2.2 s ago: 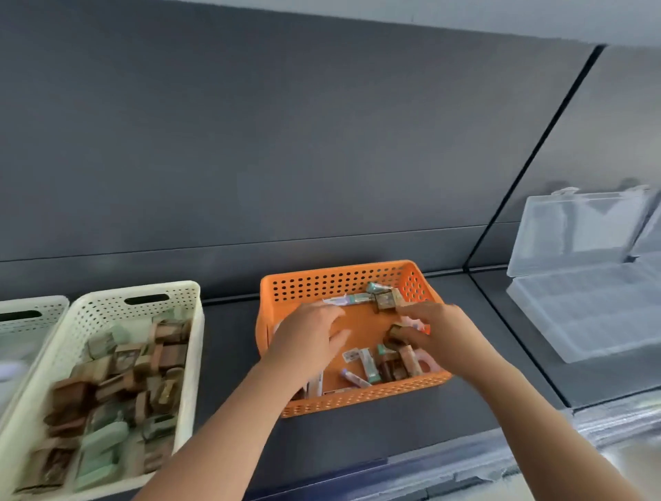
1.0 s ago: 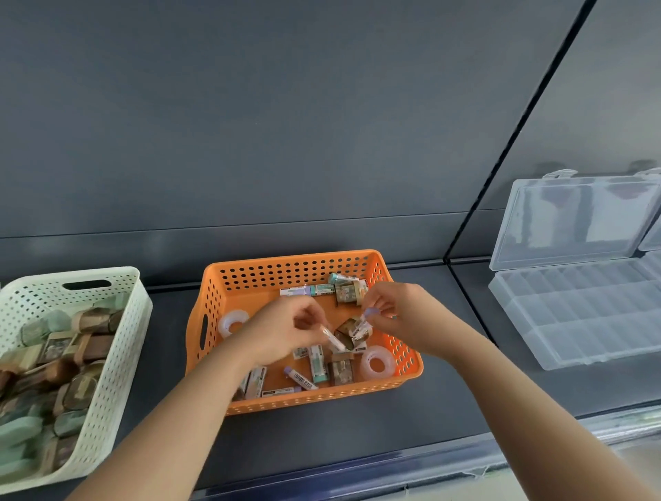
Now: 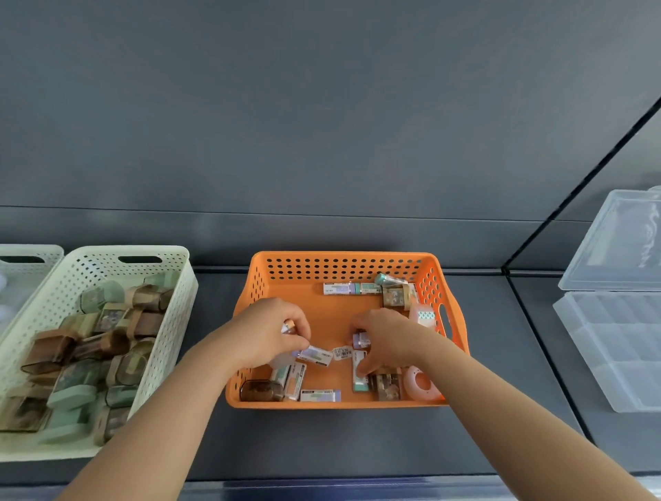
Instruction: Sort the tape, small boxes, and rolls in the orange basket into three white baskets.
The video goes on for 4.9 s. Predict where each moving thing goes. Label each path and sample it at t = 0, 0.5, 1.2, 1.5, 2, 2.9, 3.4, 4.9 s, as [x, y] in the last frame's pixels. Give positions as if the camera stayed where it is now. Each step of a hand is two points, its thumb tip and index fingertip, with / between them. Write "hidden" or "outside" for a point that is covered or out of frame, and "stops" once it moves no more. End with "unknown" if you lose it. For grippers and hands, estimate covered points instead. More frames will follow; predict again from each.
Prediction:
small brown box with beige cap: [396, 295] [396, 295] [396, 295] [396, 295] [396, 295] [396, 295] [396, 295] [364, 319]
small olive-brown box: [396, 342] [396, 342] [396, 342] [396, 342] [396, 342] [396, 342] [396, 342] [314, 308]
small orange-and-white eraser: [288, 327] [288, 331] [185, 320] hidden hidden hidden hidden hidden
small purple-and-white eraser: [362, 339] [367, 348] [309, 303] hidden hidden hidden hidden hidden
small purple-and-white eraser: [315, 355] [321, 354] [235, 314] outside outside hidden hidden hidden
small teal-and-white eraser: [360, 370] [363, 375] [288, 306] [91, 305] outside hidden hidden hidden
left hand: [312, 340]/[313, 341] [315, 341]/[315, 345] [209, 303]/[225, 303] outside outside [23, 306]/[39, 289] [325, 310]/[325, 286] [329, 321]/[325, 277]
right hand: [355, 372]/[351, 337] [364, 382]/[352, 357] [282, 314]/[294, 317] [65, 301]/[106, 313] outside [90, 307]/[110, 269] [380, 314]/[392, 281] [350, 333]/[358, 309]

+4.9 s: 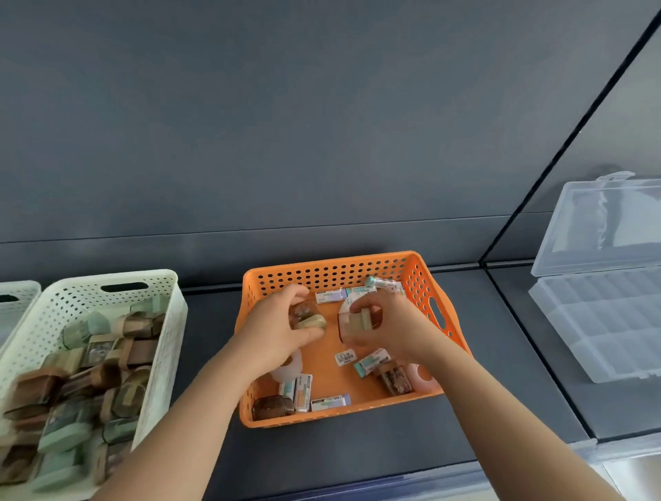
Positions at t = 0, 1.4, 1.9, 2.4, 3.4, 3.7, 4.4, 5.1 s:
clear tape roll with label: [311, 331] [311, 331] [311, 331] [311, 331] [311, 331] [311, 331] [311, 331] [320, 314]
small brown box with beige cap: [356, 322] [117, 359] [117, 359] [117, 359] hidden hidden hidden hidden
small olive-brown box: [307, 317] [60, 382] [60, 382] [60, 382] hidden hidden hidden hidden
small brown box: [395, 379] [395, 379] [395, 379] [395, 379] [220, 348] [51, 396] hidden hidden
small dark brown box: [273, 407] [273, 407] [284, 400] [375, 334] [289, 310] [129, 376] hidden hidden
left hand: [324, 328]/[314, 286] [247, 366]/[249, 324] [245, 363]/[245, 329] [347, 345]/[348, 312] [233, 370]/[225, 325] [45, 424]/[34, 379] [145, 338]/[152, 317] [290, 325]/[298, 298]
right hand: [345, 337]/[349, 314] [266, 399]/[265, 388] [286, 400]/[270, 392] [381, 342]/[366, 324] [296, 321]/[281, 294] [127, 384]/[116, 356] [260, 335]/[262, 312] [325, 324]/[313, 290]

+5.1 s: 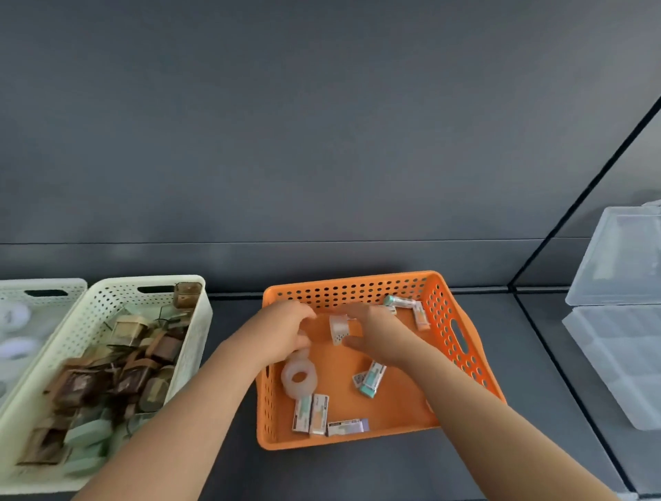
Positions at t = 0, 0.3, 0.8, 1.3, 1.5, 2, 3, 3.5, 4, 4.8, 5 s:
clear tape roll: [299, 349] [292, 345] [239, 331] outside outside hidden hidden hidden hidden hidden hidden
clear tape roll: [299, 378] [299, 378] [299, 378] [299, 378] [299, 378] [299, 378] [315, 373] [324, 364] [257, 341] outside outside
clear tape roll with label: [339, 329] [350, 341] [300, 306] [12, 371] outside hidden hidden hidden hidden hidden hidden
clear tape roll: [442, 393] [442, 393] [442, 393] [442, 393] [442, 393] [442, 393] [440, 397] [393, 381] [324, 337] [13, 345] [14, 348]
left hand: [309, 337]/[319, 311] [289, 331]/[297, 328] [225, 318]/[233, 314] outside outside outside [322, 379]/[325, 355] [337, 370]/[333, 332] [271, 352]/[263, 318] outside outside
right hand: [344, 339]/[333, 304] [352, 354]/[336, 313] [296, 323]/[295, 278] outside outside [24, 388]/[44, 354] [433, 387]/[431, 386] [390, 379]/[386, 341] [313, 354]/[321, 313] outside/[5, 331] outside/[13, 321]

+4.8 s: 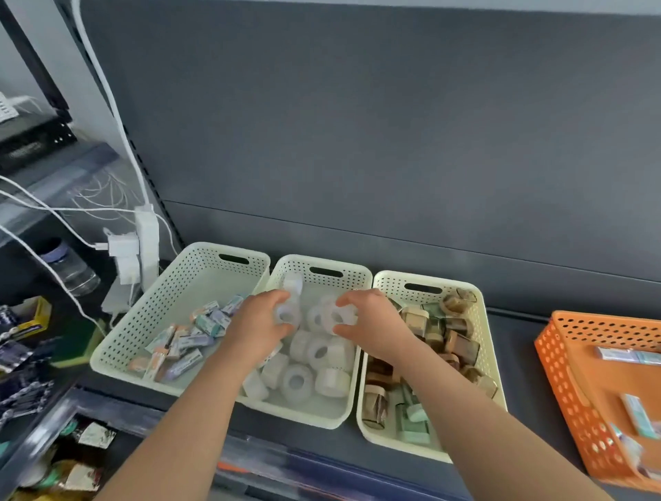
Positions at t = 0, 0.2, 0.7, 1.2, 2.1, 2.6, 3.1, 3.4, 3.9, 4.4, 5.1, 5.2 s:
small purple-and-white eraser: [617, 354] [617, 354] [617, 354] [617, 354] [631, 381] [630, 386] [627, 365] [623, 358] [472, 338] [183, 326] hidden hidden
small teal-and-white eraser: outside outside outside outside outside [648, 393] [649, 389] [641, 391] [524, 332] [262, 303] hidden hidden
small orange-and-white eraser: outside outside outside outside outside outside outside [640, 370] [561, 336] [285, 300] hidden hidden
left hand: [293, 326]/[287, 293] [293, 313]/[287, 290] [531, 342]/[527, 319] [627, 366]/[631, 362] [649, 376]/[655, 361] [632, 383]/[626, 378] [633, 372]/[624, 365] [637, 366]/[626, 371] [492, 348]/[486, 344] [190, 334]/[173, 352] [239, 306]/[240, 290] [299, 305]/[300, 288]
right hand: [335, 324]/[336, 300] [336, 318]/[341, 293] [590, 371]/[593, 342] outside outside outside outside outside/[660, 384] [553, 348]/[548, 335] [265, 311]/[268, 300] [291, 298]/[285, 278] [348, 307]/[342, 286]

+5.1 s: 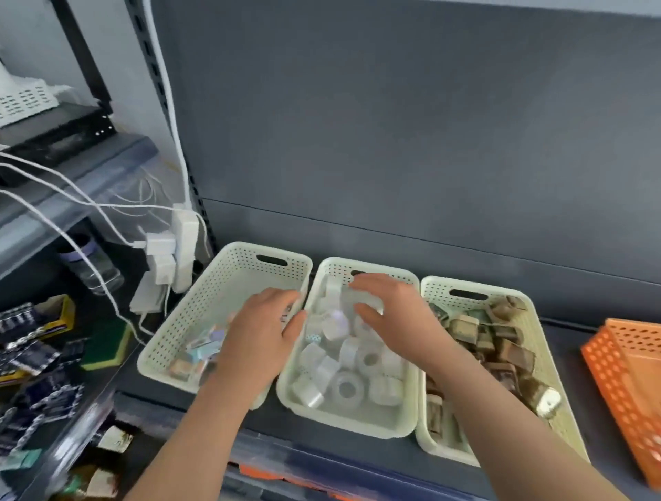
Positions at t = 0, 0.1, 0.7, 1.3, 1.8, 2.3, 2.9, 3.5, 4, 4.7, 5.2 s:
small teal-and-white eraser: outside outside outside outside outside outside outside outside outside [364, 307] [270, 309]
small teal-and-white eraser: outside outside outside outside outside outside outside outside outside [272, 326] [220, 313]
small orange-and-white eraser: outside outside outside outside outside outside outside outside outside [291, 324] hidden
small purple-and-white eraser: outside outside outside outside outside outside outside outside outside [375, 296] hidden
left hand: [303, 310]/[301, 294] [368, 312]/[366, 294] outside outside outside outside outside outside outside [301, 329]/[274, 342] [229, 320]/[223, 302]
right hand: [356, 304]/[347, 282] [420, 316]/[410, 293] outside outside outside outside outside outside outside [360, 318]/[381, 311] [275, 306]/[275, 284]

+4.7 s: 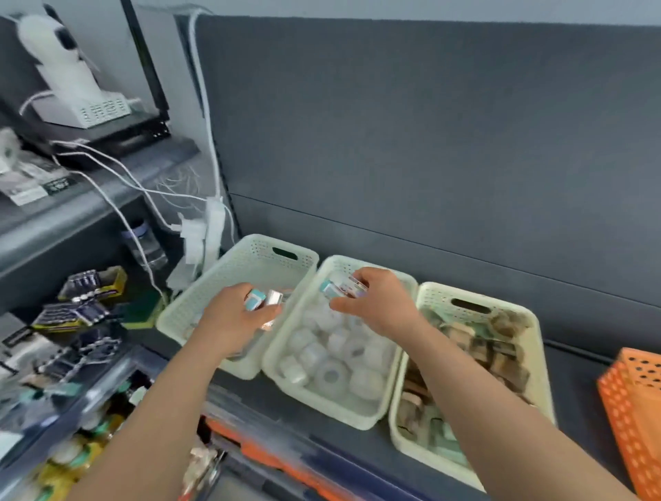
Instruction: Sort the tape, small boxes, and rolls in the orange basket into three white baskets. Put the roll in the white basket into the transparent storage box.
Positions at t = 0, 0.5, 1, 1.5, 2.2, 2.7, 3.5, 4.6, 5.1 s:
white basket of tape rolls: [341, 341] [341, 341] [341, 341] [341, 341] [329, 347] [331, 353] hidden hidden hidden
small teal-and-white eraser: [333, 290] [264, 292] hidden hidden hidden hidden hidden hidden hidden
small teal-and-white eraser: [254, 300] [224, 292] hidden hidden hidden hidden hidden hidden hidden
left hand: [281, 306]/[255, 314] [231, 299]/[230, 283] [289, 307]/[290, 297] [308, 365]/[294, 338] [251, 364]/[245, 374] [191, 385]/[175, 406] unknown
right hand: [332, 303]/[353, 298] [271, 290]/[274, 272] [334, 320]/[340, 296] [389, 394]/[389, 370] [365, 406]/[388, 395] [383, 459]/[387, 491] unknown

